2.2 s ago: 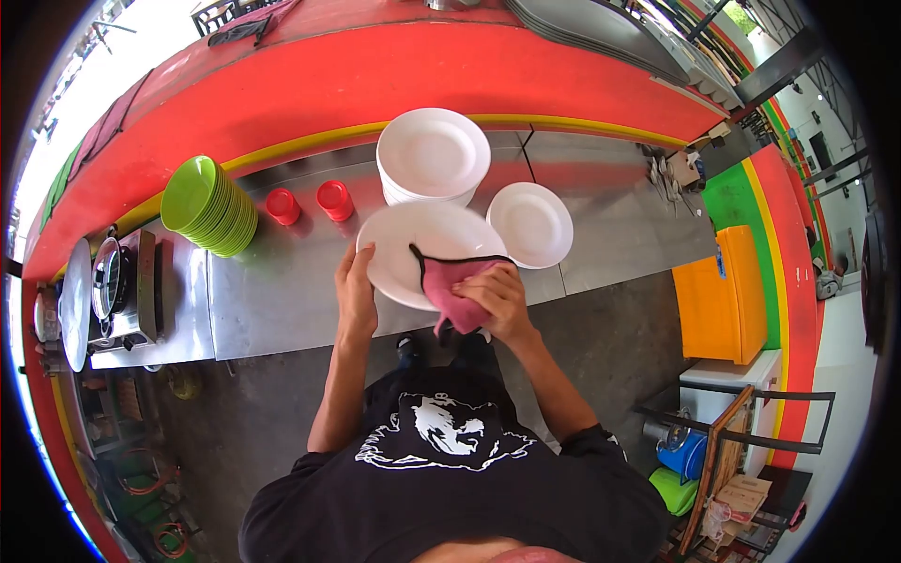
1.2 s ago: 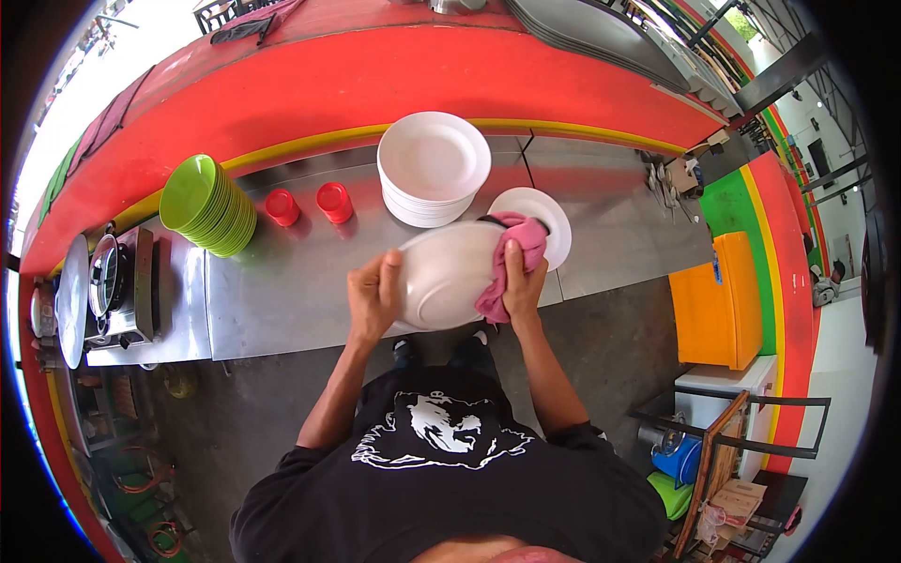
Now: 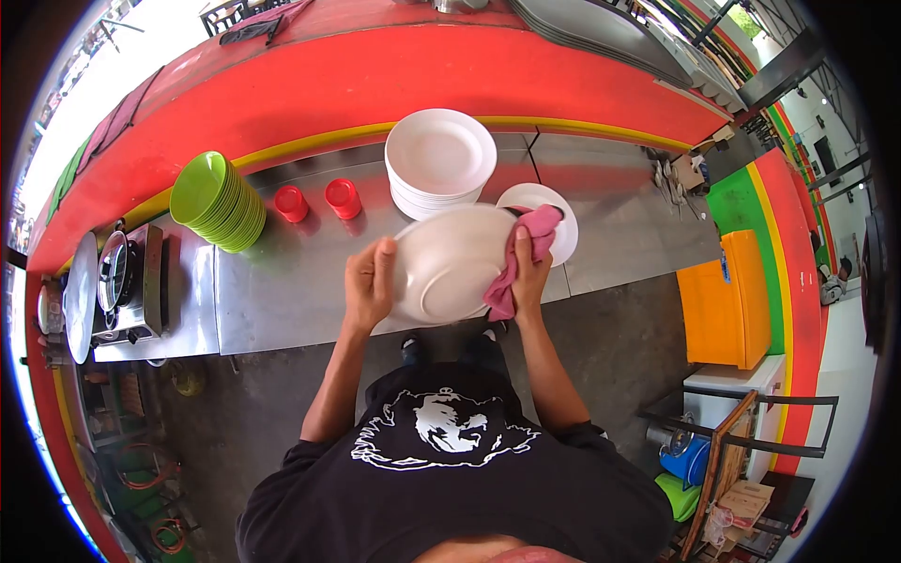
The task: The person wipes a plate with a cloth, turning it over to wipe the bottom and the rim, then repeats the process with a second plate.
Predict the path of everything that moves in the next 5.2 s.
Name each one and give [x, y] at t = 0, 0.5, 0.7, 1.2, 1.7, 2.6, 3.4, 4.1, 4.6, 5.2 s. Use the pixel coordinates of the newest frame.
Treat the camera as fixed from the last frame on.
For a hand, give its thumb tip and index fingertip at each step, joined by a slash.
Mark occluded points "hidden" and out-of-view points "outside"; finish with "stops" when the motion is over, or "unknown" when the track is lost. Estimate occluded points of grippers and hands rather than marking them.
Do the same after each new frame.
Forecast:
pink cloth with black trim: [522, 253] [517, 275] [516, 276] [551, 231] [557, 211] [606, 237] [587, 223] [574, 224] [576, 224] [605, 230]
white plate: [450, 265] [459, 255] [452, 281] [519, 243] [620, 191] [616, 215] [581, 214] [562, 213] stops
left hand: [390, 241]/[387, 268] [388, 251]/[409, 259] [415, 239]/[413, 256] [454, 223]/[447, 252] [505, 187]/[517, 201] [568, 217]/[546, 190] [516, 230]/[502, 206] [514, 224]/[497, 207] [513, 225]/[496, 211] [507, 226]/[487, 215]
right hand: [515, 232]/[506, 226] [529, 242]/[514, 240] [512, 249]/[504, 249] [539, 218]/[539, 204] [531, 247]/[545, 196] [605, 241]/[600, 229] [581, 224]/[587, 220] [562, 220]/[568, 221] [564, 219]/[570, 220] [603, 214]/[603, 209]

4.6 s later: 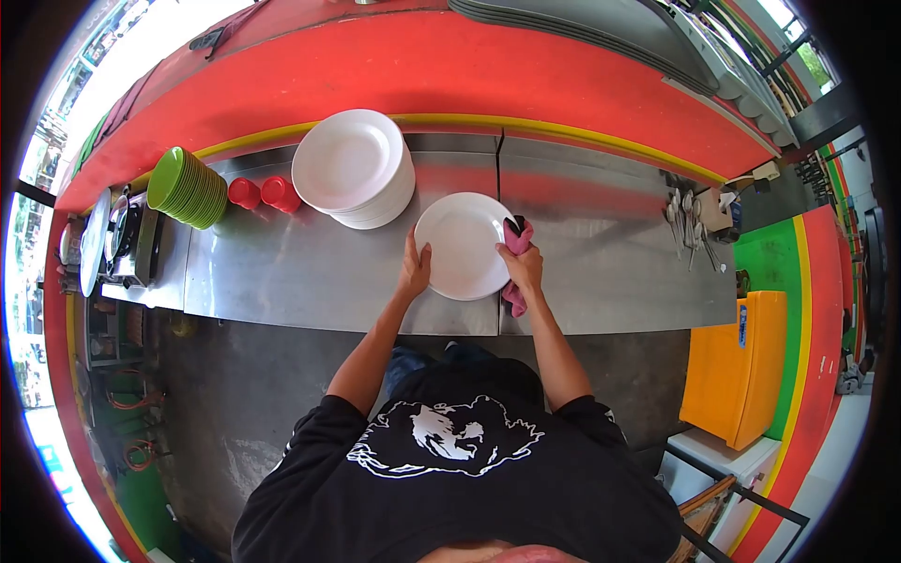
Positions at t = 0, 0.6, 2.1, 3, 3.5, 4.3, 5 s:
pink cloth with black trim: [517, 253] [542, 269] [354, 222] [356, 222] [296, 232] [297, 245] [262, 258]
white plate: [465, 246] [470, 246] [499, 247] stops
white plate: [346, 160] [346, 160] [347, 159] [338, 173] [325, 245] [307, 225] [316, 251]
left hand: [428, 244]/[416, 224] [422, 244]/[409, 227] [263, 172]/[283, 158] [238, 173]/[263, 155] [252, 215]/[281, 212] [224, 206]/[252, 206] [243, 216]/[268, 226]
right hand: [498, 246]/[513, 247] [541, 249]/[548, 242] [365, 191]/[360, 202] [355, 195]/[380, 187] [271, 235]/[293, 197] [264, 273]/[295, 229] [227, 298]/[259, 238]

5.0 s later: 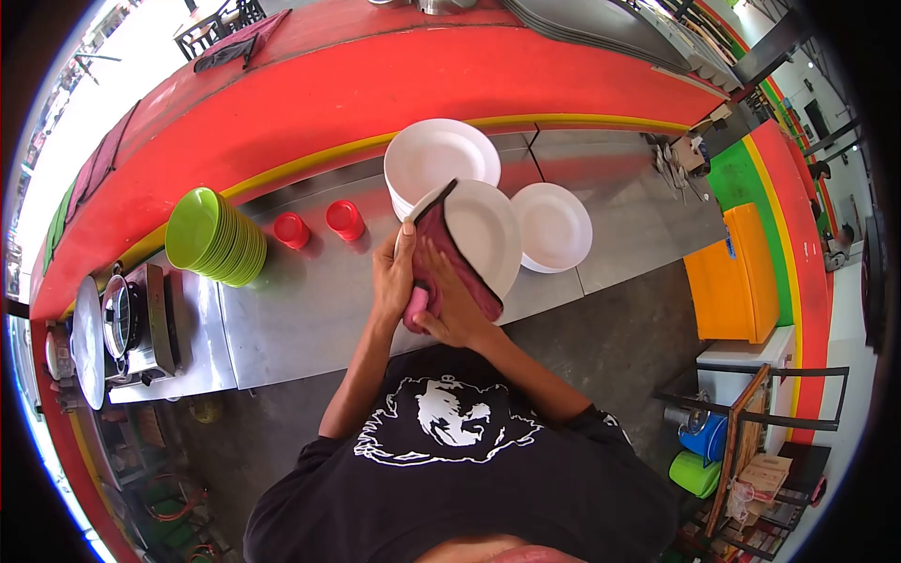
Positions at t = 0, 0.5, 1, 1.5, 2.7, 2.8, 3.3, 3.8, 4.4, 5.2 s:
pink cloth with black trim: [445, 265] [420, 274] [419, 276] [475, 233] [531, 233] [554, 211] [565, 231] [601, 243] [607, 237] [610, 243]
white plate: [462, 253] [437, 234] [433, 245] [450, 269] [513, 269] [530, 248] [550, 197] [580, 243] [587, 223] [590, 270]
left hand: [407, 224]/[426, 234] [375, 212]/[392, 207] [369, 219]/[385, 213] [413, 228]/[429, 232] [506, 218]/[498, 221] [509, 205]/[500, 208] [521, 217]/[525, 227] [567, 208]/[557, 206] [561, 219]/[551, 214] [583, 243]/[576, 242]
right hand: [409, 323]/[423, 248] [395, 335]/[406, 263] [386, 343]/[389, 269] [427, 258]/[459, 199] [518, 230]/[519, 208] [539, 213]/[552, 197] [574, 203]/[572, 195] [592, 222]/[589, 205] [606, 211]/[605, 199] [598, 241]/[602, 226]

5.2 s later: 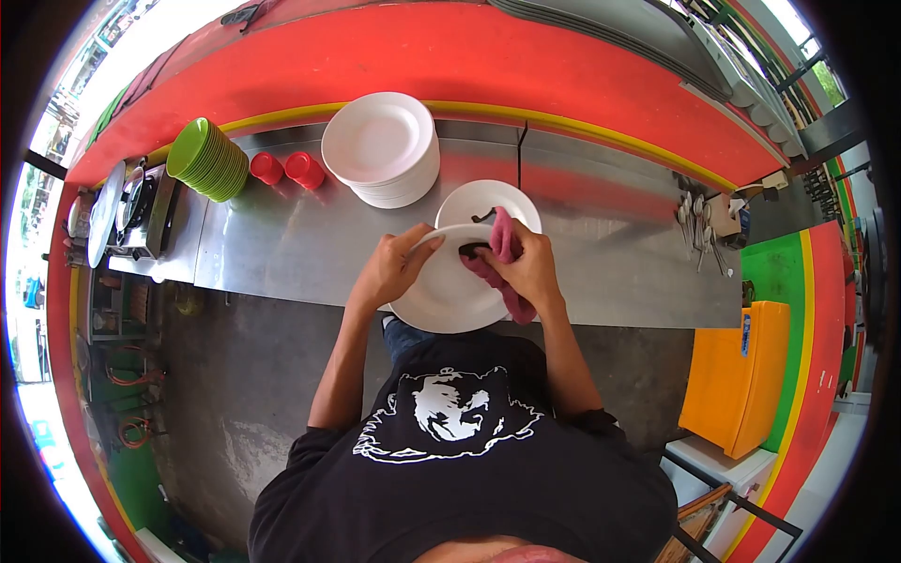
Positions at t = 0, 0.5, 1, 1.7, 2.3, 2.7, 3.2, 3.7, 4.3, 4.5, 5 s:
pink cloth with black trim: [501, 259] [476, 268] [455, 259] [501, 255] [561, 272] [473, 267] [503, 237] [494, 248] [515, 262] [488, 261] [501, 254]
white plate: [449, 279] [451, 206] [447, 205] [441, 230] [486, 267] [497, 296] [461, 255] [461, 264] [452, 269] [449, 282] [439, 245]
left hand: [436, 241]/[436, 239] [378, 221]/[396, 219] [384, 220]/[401, 216] [374, 215]/[394, 215] [423, 264]/[442, 271] [455, 244]/[442, 267] [395, 207]/[416, 247] [406, 222]/[412, 269] [402, 209]/[424, 235] [430, 233]/[422, 259] [352, 232]/[385, 247]
right hand: [482, 251]/[498, 235] [482, 246]/[516, 227] [436, 287]/[443, 238] [518, 223]/[525, 190] [596, 226]/[580, 223] [469, 242]/[487, 230] [508, 228]/[525, 195] [490, 238]/[507, 200] [520, 241]/[526, 222] [484, 249]/[497, 218] [520, 232]/[527, 218]

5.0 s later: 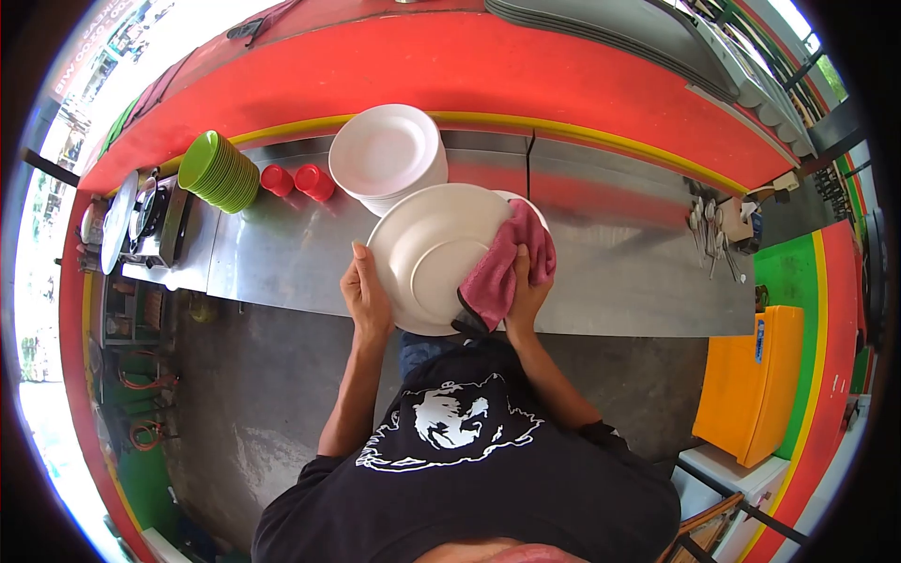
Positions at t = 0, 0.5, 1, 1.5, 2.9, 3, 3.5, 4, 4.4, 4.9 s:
pink cloth with black trim: [504, 267] [504, 271] [488, 269] [508, 275] [556, 284] [557, 279] [556, 267] [556, 261] [556, 280] [557, 277]
white plate: [442, 259] [448, 281] [456, 284] [437, 225] [491, 263] [493, 262] [495, 249] [494, 242] stops
left hand: [355, 247]/[388, 261] [381, 234]/[411, 248] [409, 238]/[432, 254] [340, 246]/[372, 239] [444, 243]/[436, 226] [447, 243]/[439, 225] [450, 236]/[444, 223] [452, 232]/[447, 220] [429, 235]/[431, 227] [371, 230]/[378, 218]
right hand: [523, 245]/[531, 230] [513, 247]/[519, 234] [485, 266]/[502, 225] [525, 257]/[524, 238] [539, 276]/[560, 252] [538, 274]/[559, 250] [540, 260]/[559, 242] [540, 250]/[556, 234] [553, 263]/[562, 248] [556, 269]/[567, 250]

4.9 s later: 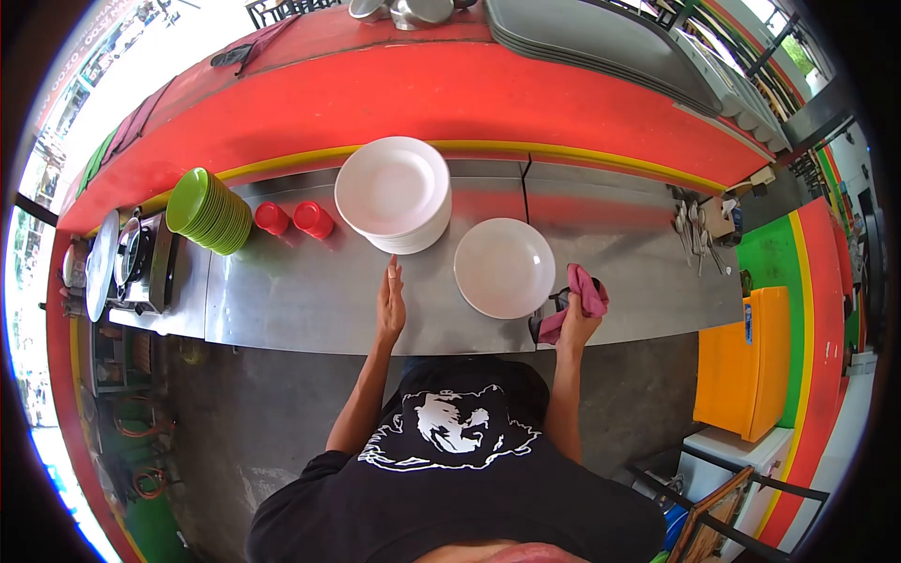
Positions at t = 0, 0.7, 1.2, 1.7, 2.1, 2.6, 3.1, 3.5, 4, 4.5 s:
pink cloth with black trim: [574, 300] [441, 221] [437, 209] [457, 237] [479, 239] [377, 276] [401, 272] [418, 243] stops
white plate: [391, 186] [391, 186] [391, 187] [392, 208] [395, 253] [389, 243] [399, 240] [418, 257] [414, 274] [389, 286]
left hand: [391, 270]/[392, 256] [327, 208]/[334, 195] [333, 188]/[336, 175] [312, 216]/[324, 196] [319, 240]/[342, 233] [319, 233]/[342, 236] [326, 230]/[349, 234] [342, 238]/[367, 245] [344, 251]/[364, 262] [333, 249]/[350, 244]
right hand: [573, 292]/[581, 274] [440, 212]/[457, 198] [420, 210]/[436, 177] [436, 235]/[462, 210] [480, 239]/[499, 222] [353, 311]/[350, 266] [379, 303]/[394, 259] [384, 259]/[396, 214] [385, 261]/[391, 219] [404, 269]/[417, 201]

